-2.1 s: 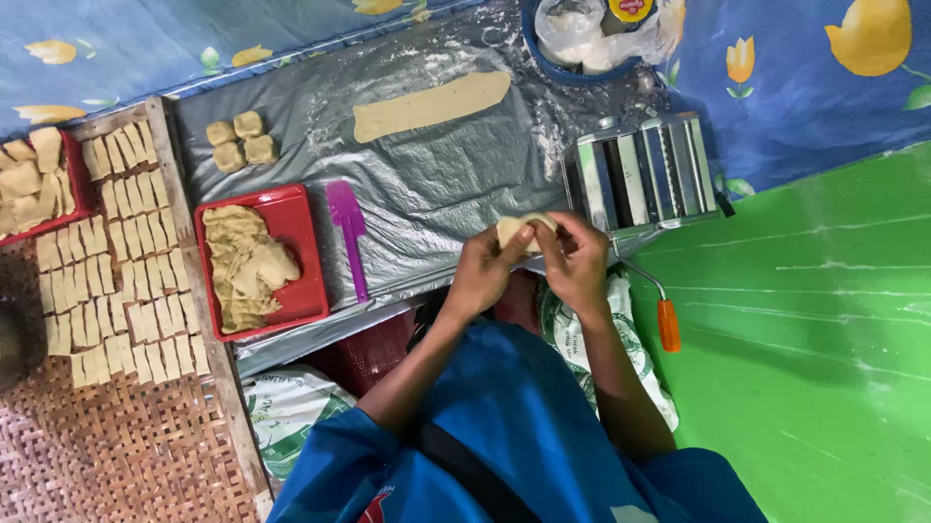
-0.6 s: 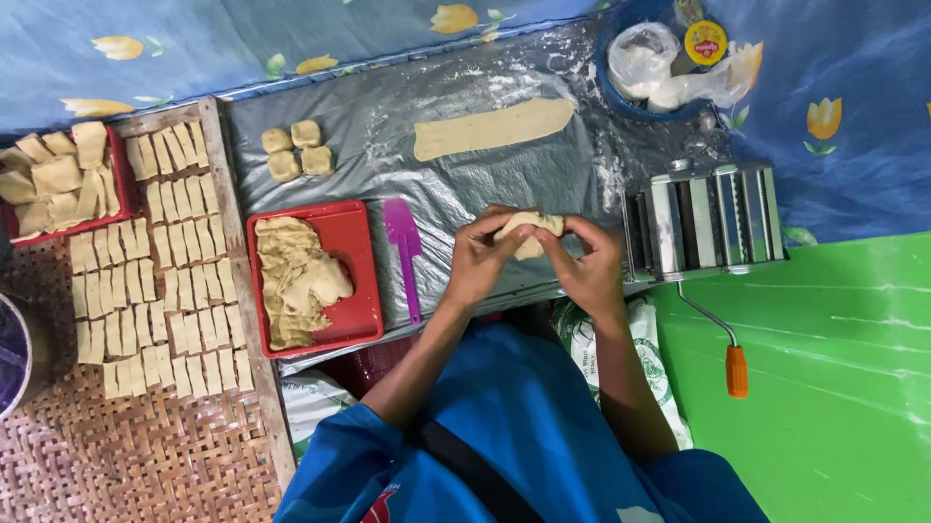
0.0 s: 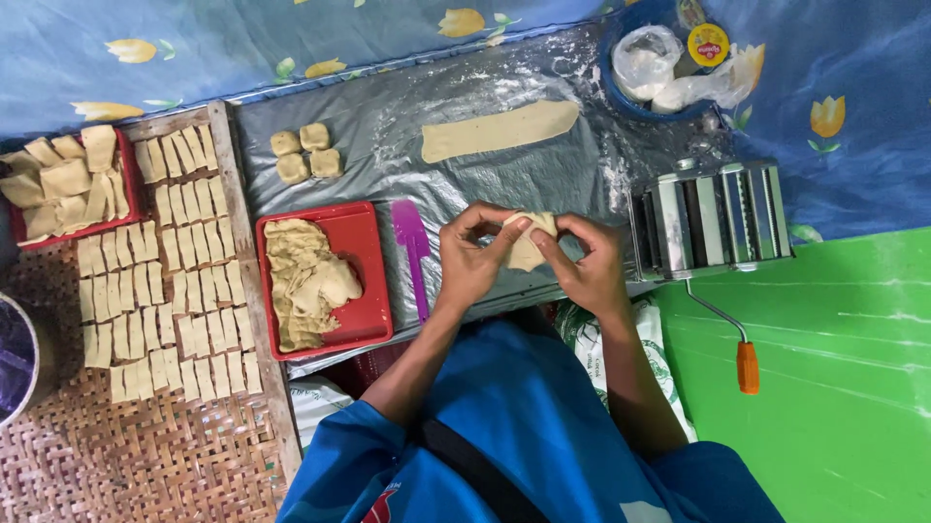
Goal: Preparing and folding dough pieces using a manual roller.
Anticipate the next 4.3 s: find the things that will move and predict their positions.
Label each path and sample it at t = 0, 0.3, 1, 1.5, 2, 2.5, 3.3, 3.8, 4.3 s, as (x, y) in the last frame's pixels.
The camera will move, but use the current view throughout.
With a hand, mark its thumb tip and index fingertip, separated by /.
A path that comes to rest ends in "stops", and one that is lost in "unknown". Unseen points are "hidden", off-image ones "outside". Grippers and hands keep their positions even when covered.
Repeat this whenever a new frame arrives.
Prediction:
small flattened dough piece: (528, 241) (525, 250) (510, 211) (506, 228) (520, 238) (518, 238) (522, 241) (514, 230) (534, 233)
left hand: (529, 225)/(519, 214) (525, 222)/(524, 215) (510, 217)/(491, 185) (520, 213)/(508, 218) (514, 216)/(510, 229) (505, 210)/(508, 209) (525, 225)/(519, 227) (513, 213)/(512, 209) (523, 209)/(526, 215)
right hand: (533, 232)/(538, 238) (542, 222)/(534, 220) (526, 225)/(530, 213) (517, 235)/(526, 201) (531, 218)/(533, 216) (526, 216)/(521, 208) (532, 229)/(536, 234) (529, 231)/(531, 223) (525, 255)/(540, 268)

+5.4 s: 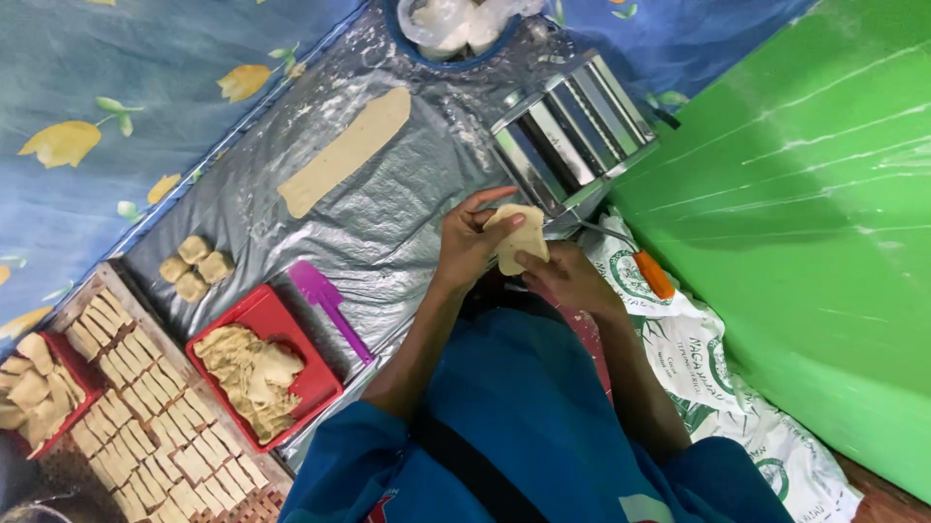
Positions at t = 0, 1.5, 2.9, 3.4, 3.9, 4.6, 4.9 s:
small flattened dough piece: (518, 238) (682, 143) (623, 109) (620, 118) (630, 131) (646, 87) (663, 42)
pasta roller crank with orange handle: (653, 275) (653, 275) (653, 275) (653, 275) (654, 265) (654, 222) (636, 217)
left hand: (521, 221)/(511, 191) (595, 186)/(588, 181) (578, 121)/(592, 104) (585, 112)/(591, 115) (585, 122)/(589, 124) (607, 94)/(614, 95) (594, 65)/(612, 42)
right hand: (521, 265)/(532, 287) (612, 179)/(632, 219) (586, 141)/(599, 157) (598, 187)/(631, 157) (631, 248)/(645, 254) (637, 212)/(652, 235) (619, 206)/(628, 232)

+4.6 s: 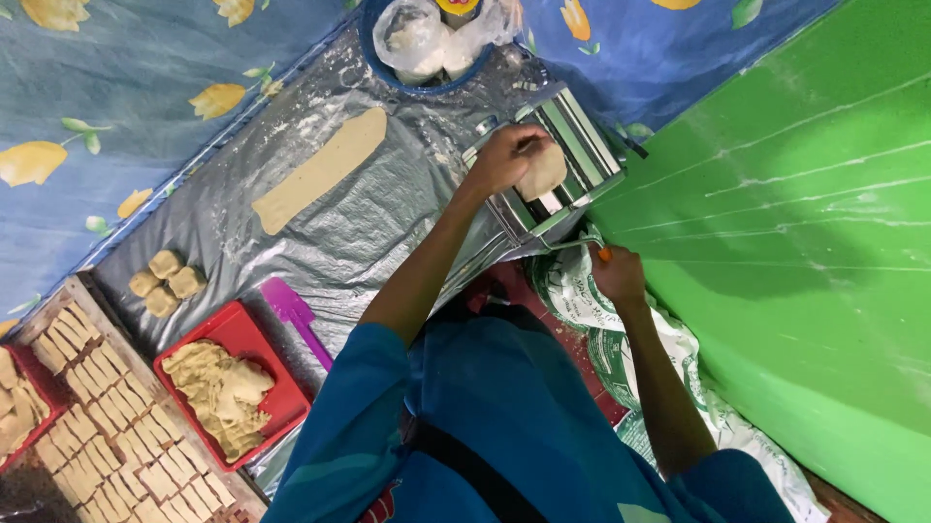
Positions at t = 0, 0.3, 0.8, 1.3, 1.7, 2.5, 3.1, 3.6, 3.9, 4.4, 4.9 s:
small flattened dough piece: (540, 169) (550, 130) (523, 128) (523, 128) (496, 153) (430, 160) (416, 183) (402, 187) (405, 188) (387, 197) (383, 238)
pasta roller crank with orange handle: (607, 257) (593, 247) (529, 297) (607, 272) (538, 287) (586, 276) (543, 288) (530, 314) (611, 268) (533, 304) (560, 325)
left hand: (543, 147)/(549, 147) (529, 119)/(543, 99) (464, 136)/(500, 141) (470, 208)/(473, 204) (451, 209)/(464, 205) (411, 220)/(423, 215) (402, 233)/(423, 228) (386, 246)/(408, 243) (388, 252)/(404, 246) (396, 259)/(408, 249) (390, 271)/(397, 265)
right hand: (589, 248)/(605, 269) (575, 240)/(586, 263) (505, 304)/(510, 279) (582, 275)/(604, 286) (526, 291)/(538, 313) (566, 275)/(593, 301) (535, 279)/(552, 304) (513, 317)/(534, 344) (590, 268)/(614, 291) (518, 308)/(536, 322) (543, 296)/(554, 328)

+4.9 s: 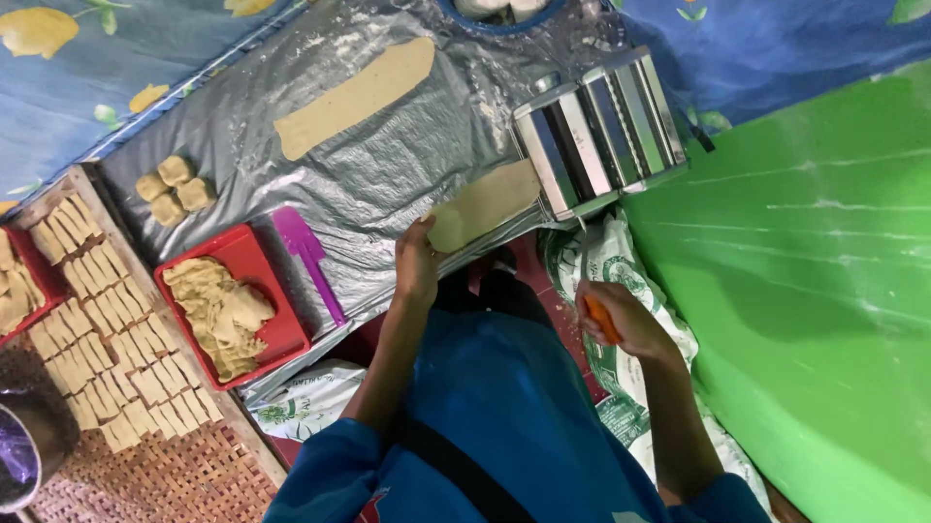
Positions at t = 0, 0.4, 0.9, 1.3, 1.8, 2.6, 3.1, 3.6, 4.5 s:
small flattened dough piece: (483, 206) (466, 223) (417, 252) (393, 225) (367, 246) (347, 256) (381, 240) (370, 246) (382, 257)
pasta roller crank with orange handle: (601, 318) (565, 332) stops
left hand: (430, 218)/(437, 213) (414, 230)/(431, 225) (349, 277)/(356, 271) (304, 261)/(311, 253) (328, 244)/(351, 243) (330, 255)/(341, 246) (338, 269)/(336, 252) (326, 268)/(311, 261) (338, 262)/(349, 252)
right hand: (583, 281)/(586, 315) (521, 261)/(484, 262) (488, 213)/(475, 212) (467, 176)/(453, 167) (364, 232)/(356, 216) (395, 233)/(388, 210) (429, 207)/(414, 209) (405, 226)/(398, 219) (403, 239)/(394, 232)

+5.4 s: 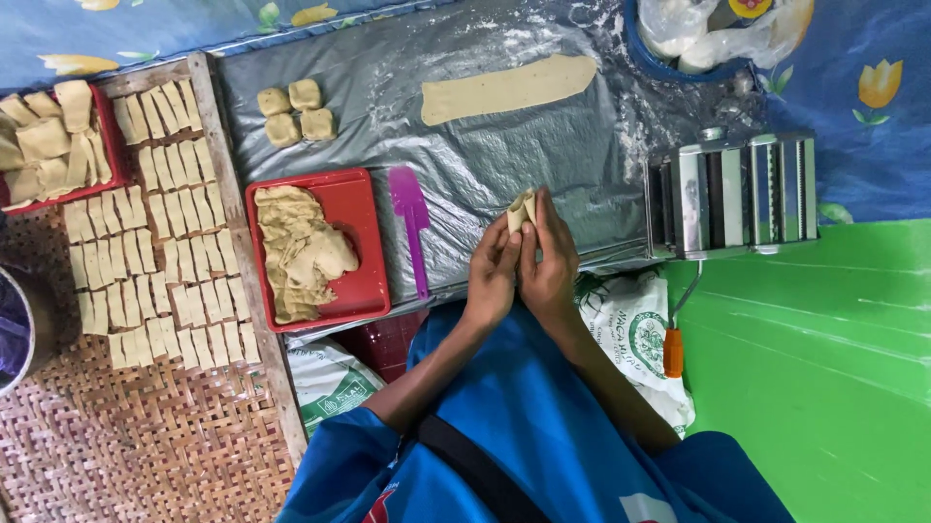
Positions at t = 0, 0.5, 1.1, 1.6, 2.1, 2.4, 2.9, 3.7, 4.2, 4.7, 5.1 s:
small flattened dough piece: (521, 212) (510, 223) (514, 235) (515, 241) (510, 233) (518, 231) (518, 234) (514, 246) (529, 247) (522, 225) (526, 226)
left hand: (516, 237)/(517, 210) (502, 223)/(501, 210) (517, 232)/(509, 220) (528, 235)/(516, 227) (524, 223)/(514, 222) (531, 222)/(526, 231) (528, 219)/(522, 225) (534, 244)/(516, 244) (534, 243)/(516, 246) (528, 224)/(516, 215) (519, 204)/(516, 215)
right hand: (522, 225)/(537, 192) (531, 229)/(539, 204) (520, 242)/(529, 219) (521, 247)/(531, 234) (515, 252)/(513, 253) (505, 254)/(510, 256) (495, 255)/(510, 269) (511, 253)/(527, 272) (527, 253)/(547, 260) (540, 214)/(546, 215) (547, 193)/(544, 220)

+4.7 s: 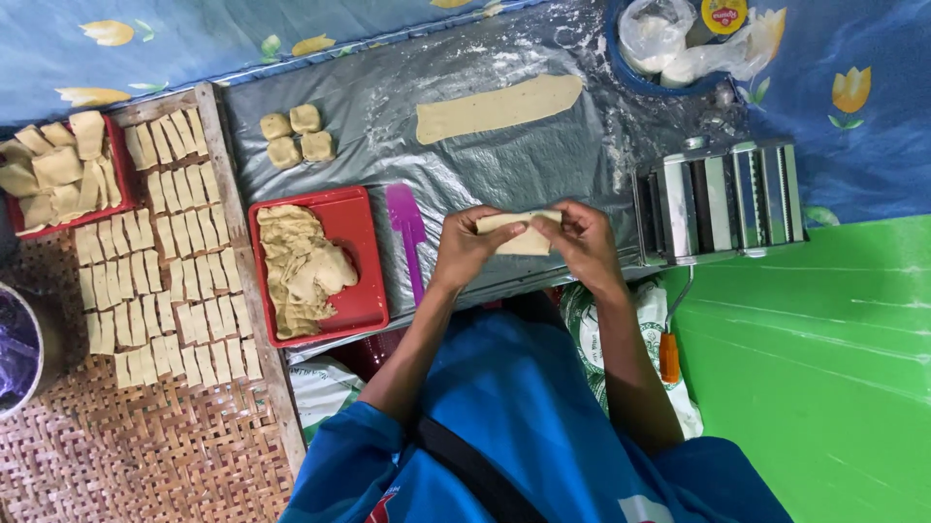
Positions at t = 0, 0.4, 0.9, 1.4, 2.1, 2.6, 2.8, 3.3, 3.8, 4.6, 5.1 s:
left hand: (525, 231)/(513, 223) (516, 212)/(513, 223) (500, 197)/(496, 225) (524, 237)/(510, 216) (513, 221)/(501, 216) (529, 243)/(515, 221) (520, 234)/(511, 224) (523, 237)/(518, 235) (520, 236)/(514, 242) (532, 244)/(522, 238) (504, 213)/(500, 252)
right hand: (536, 222)/(542, 223) (542, 201)/(540, 227) (528, 210)/(525, 236) (545, 208)/(547, 218) (531, 218)/(535, 218) (544, 206)/(533, 232) (541, 210)/(536, 239) (535, 212)/(530, 243) (534, 233)/(539, 223) (536, 215)/(544, 198) (531, 214)/(531, 224)

